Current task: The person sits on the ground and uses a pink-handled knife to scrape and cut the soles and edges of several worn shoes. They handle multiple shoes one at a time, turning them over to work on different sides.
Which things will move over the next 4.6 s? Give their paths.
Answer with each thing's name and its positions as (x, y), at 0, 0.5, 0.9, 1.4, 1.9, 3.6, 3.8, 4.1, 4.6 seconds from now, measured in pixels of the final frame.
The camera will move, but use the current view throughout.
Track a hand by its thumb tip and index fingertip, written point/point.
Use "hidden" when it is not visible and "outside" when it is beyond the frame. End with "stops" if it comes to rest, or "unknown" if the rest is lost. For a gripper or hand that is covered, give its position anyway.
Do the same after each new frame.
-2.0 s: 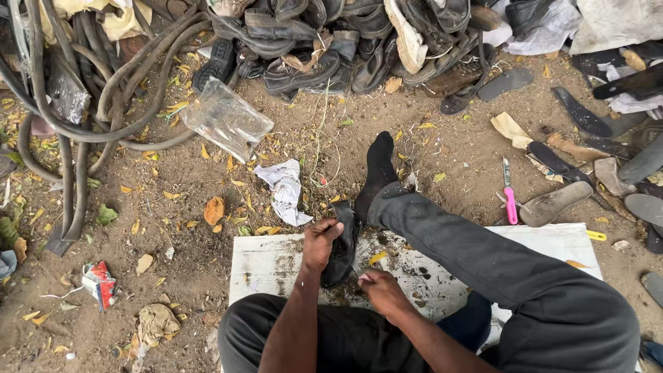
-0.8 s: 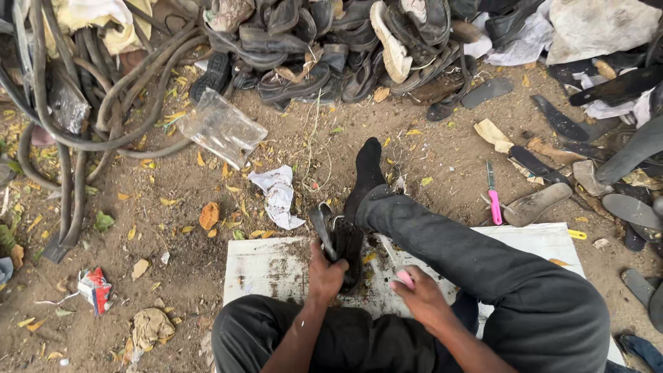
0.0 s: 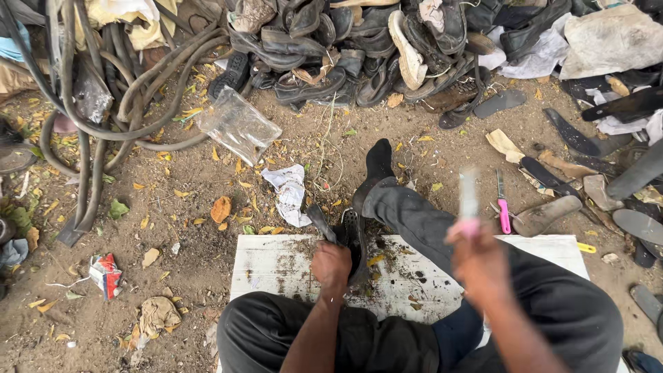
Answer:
pink-handled knife: (468, 207) (412, 247) (395, 282) (380, 278) (372, 274) hidden (370, 290) (412, 262) (394, 245)
black leather shoe: (338, 236) (362, 222) (357, 226) (357, 229) (341, 235) (304, 247) (318, 255) stops
black shoe sole: hidden hidden hidden hidden (371, 235) (371, 235) (371, 235) (367, 238) (109, 180)
left hand: (334, 249)/(331, 253) (382, 243)/(359, 242) (376, 237)/(349, 229) (366, 237)/(358, 235) (343, 241)/(324, 239) (301, 220)/(303, 223) (311, 228)/(304, 229) (357, 247)/(349, 254) (173, 233)/(177, 225)
right hand: (462, 235)/(462, 236) (409, 274)/(411, 266) (398, 289)/(397, 292) (383, 288)/(380, 289) (371, 286)/(366, 284) (381, 312)/(368, 292) (390, 307)/(381, 289) (419, 281)/(419, 267) (401, 268)/(400, 254)

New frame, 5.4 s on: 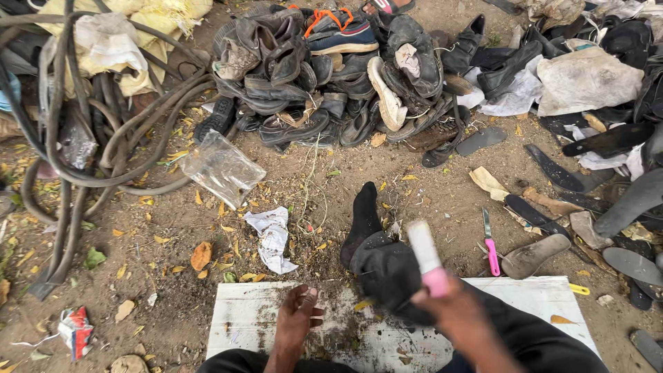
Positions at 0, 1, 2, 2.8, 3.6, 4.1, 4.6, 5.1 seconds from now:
pink-handled knife: (429, 264) (381, 156) (435, 189) (396, 160) (443, 148) (402, 160) (415, 146) (403, 103)
dusty ridged sole: (423, 121) (401, 123) (210, 226) hidden hidden hidden hidden hidden
black shoe stuffed with cloth: (414, 64) (414, 64) (414, 64) (390, 136) (322, 223) stops
black slip-on shoe: hidden hidden (452, 143) (452, 143) (452, 141) (270, 233) (274, 236) (253, 241)
brown lace-up shoe: (433, 137) (433, 137) (433, 137) (433, 137) (433, 137) (433, 137) (389, 169) (284, 240)
left hand: (313, 294)/(307, 289) (332, 276)/(335, 284) (194, 269)/(214, 260) (294, 249)/(291, 248) (319, 256)/(309, 245) (276, 239)/(260, 236) (284, 245)/(274, 246) (249, 241)/(261, 242)
right hand: (404, 309)/(412, 291) (391, 156)/(395, 149) (425, 206)/(426, 206) (385, 165)/(395, 165) (438, 158)/(449, 155) (392, 171)/(406, 165) (398, 171)/(421, 160) (377, 120)/(413, 104)

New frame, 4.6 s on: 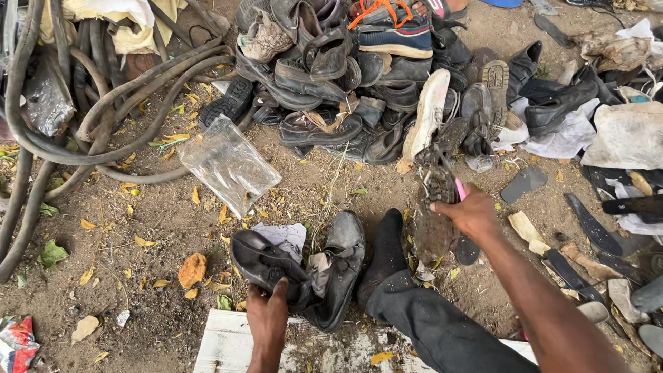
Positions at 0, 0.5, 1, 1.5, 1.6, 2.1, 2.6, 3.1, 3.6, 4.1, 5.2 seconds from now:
pink-handled knife: (456, 181) (444, 125) (415, 177) (445, 144) (443, 141) (454, 164) (433, 170) (406, 75) (378, 204) (375, 319) outside
black slip-on shoe: (269, 267) (243, 274) (240, 272) (241, 265) stops
brown lace-up shoe: (434, 212) (293, 290) stops
white sneaker: (427, 115) (436, 104) (380, 156) (225, 287) (221, 285) (208, 289) (215, 287) (232, 270) (238, 278) (226, 288) (219, 300)
dusty black strap shoe: hidden (419, 116) (419, 116) (422, 133) (421, 128) (332, 231) stops
dusty black buckle shoe: (477, 117) (477, 117) (477, 117) (477, 117) (477, 117) (477, 117) (412, 142) (313, 256) stops
worn gray-black shoe: hidden hidden hidden hidden hidden hidden hidden hidden (381, 166) (388, 263) (406, 295)
left hand: (281, 280)/(266, 277) (239, 274)/(251, 272) (243, 274)/(241, 273) (209, 282)/(206, 280) (207, 288)/(207, 283) (202, 298)/(203, 291) (208, 300)/(208, 292) (227, 271)/(214, 258) (230, 272)/(211, 267) (225, 286)/(205, 290) outside/(399, 351)
right hand: (432, 209)/(458, 199) (410, 138)/(454, 128) (394, 202)/(401, 194) (428, 159)/(445, 143) (426, 160)/(442, 147) (453, 176)/(453, 172) (424, 182)/(423, 179) (410, 87)/(413, 75) (390, 210)/(380, 209) (369, 324)/(374, 318) outside

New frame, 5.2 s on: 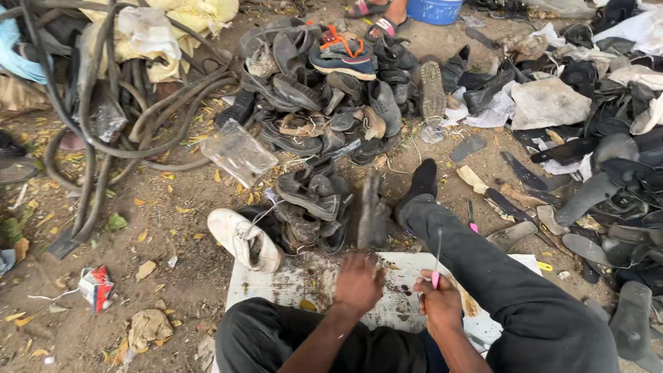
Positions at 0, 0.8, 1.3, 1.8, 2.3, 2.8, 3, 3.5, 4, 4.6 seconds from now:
pink-handled knife: (436, 267) (406, 261) (390, 273) (376, 270) (379, 283) (361, 284) (363, 297) (363, 306) (379, 321) (398, 326)
worn gray-black shoe: (372, 212) (365, 242) (356, 253) (359, 243) (364, 242) (367, 244) (367, 238) (363, 249) (380, 249) (399, 260)
left hand: (381, 270)/(371, 250) (348, 260)/(338, 254) (356, 267)/(354, 264) (360, 264)/(356, 264) (362, 263)/(357, 264) (360, 264)/(357, 265) (359, 262)/(355, 263) (361, 277)/(349, 277) (386, 275)/(372, 287) (398, 264)/(400, 268)
right hand: (417, 284)/(419, 275) (402, 272)/(398, 271) (397, 286)/(398, 278) (385, 288)/(385, 273) (378, 283)/(372, 288) (365, 289)/(364, 299) (362, 300)/(361, 301) (363, 313)/(358, 319) (379, 319)/(378, 323) (398, 327)/(396, 325)

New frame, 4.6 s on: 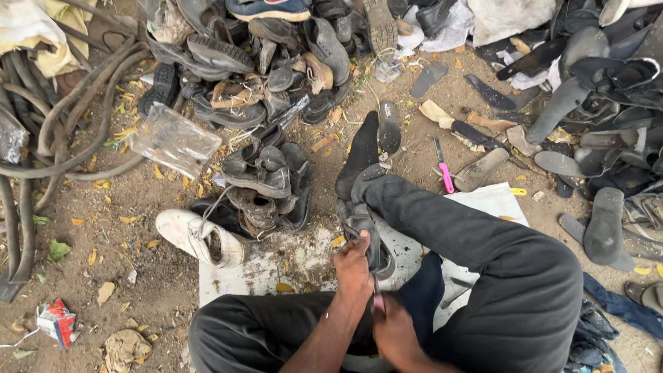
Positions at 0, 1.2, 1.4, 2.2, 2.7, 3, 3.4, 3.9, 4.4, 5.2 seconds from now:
pink-handled knife: (377, 296) (352, 237) (345, 233) (337, 265) (352, 268) (362, 240) (354, 256) (355, 288) (344, 275) (337, 193)
worn gray-black shoe: (364, 236) (330, 241) (320, 228) (316, 230) (328, 226) (333, 209) (328, 212) (328, 213) (324, 213) (302, 214)
dark gray shoe sole: hidden hidden hidden hidden hidden hidden hidden hidden (346, 226) (329, 237)
left hand: (367, 234)/(370, 238) (346, 238)/(343, 237) (331, 230)/(330, 230) (311, 225)/(310, 221) (331, 262)/(324, 252) (344, 235)/(342, 231) (341, 233)/(338, 231) (335, 229)/(336, 227) (321, 225)/(327, 220) (310, 244)/(302, 242)
right hand: (377, 298)/(375, 295) (360, 251)/(360, 256) (344, 233)/(344, 232) (342, 278)/(340, 274) (353, 273)/(352, 273) (360, 248)/(359, 249) (359, 265)/(358, 269) (350, 288)/(353, 286) (339, 286)/(339, 288) (344, 209)/(351, 203)

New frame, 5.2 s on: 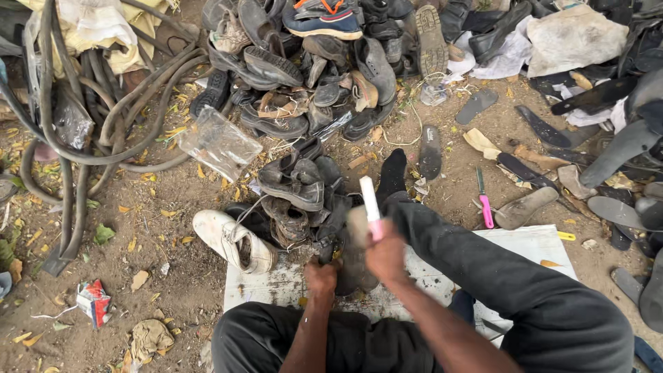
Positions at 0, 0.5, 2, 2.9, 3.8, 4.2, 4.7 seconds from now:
pink-handled knife: (372, 212) (384, 256) (416, 289) (389, 268) (427, 263) (405, 283) (368, 273)
white sneaker: (233, 241) (233, 241) (233, 241) (233, 241) (354, 250) (358, 242) (354, 242)
dark gray shoe sole: (356, 254) (356, 254) (364, 241) outside hidden hidden hidden
left hand: (338, 260)/(330, 256) (346, 249)/(334, 254) (402, 242)/(400, 234) (189, 238)/(189, 246) (362, 287)/(356, 273) (364, 282)/(356, 267) (353, 281)/(355, 272)
right hand: (377, 230)/(385, 224) (402, 269)/(400, 268) (415, 298)/(413, 289) (398, 289)/(395, 280) (428, 289)/(426, 275) (407, 293)/(407, 282) (376, 287)/(373, 272)

